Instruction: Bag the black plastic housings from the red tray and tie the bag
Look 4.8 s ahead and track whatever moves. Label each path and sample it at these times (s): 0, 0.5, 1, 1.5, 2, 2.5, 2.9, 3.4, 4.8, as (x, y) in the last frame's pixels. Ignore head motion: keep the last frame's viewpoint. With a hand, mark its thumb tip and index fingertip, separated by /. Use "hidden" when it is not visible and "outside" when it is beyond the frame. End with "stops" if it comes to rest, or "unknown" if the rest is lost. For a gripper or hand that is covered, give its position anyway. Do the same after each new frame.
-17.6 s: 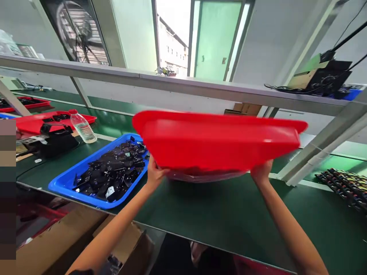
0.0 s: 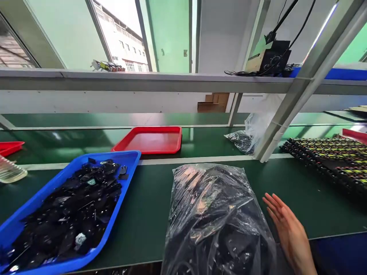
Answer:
large clear bag of black housings: (217, 223) (217, 223) (207, 151) (203, 137) (202, 137) (203, 135) (203, 131) (206, 130) (211, 120)

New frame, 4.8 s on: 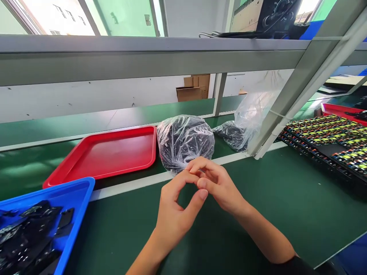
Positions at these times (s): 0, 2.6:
large clear bag of black housings: (185, 142) (212, 190)
left hand: (206, 189)/(206, 189) (166, 239)/(159, 220)
right hand: (197, 183)/(192, 177) (245, 203)/(240, 173)

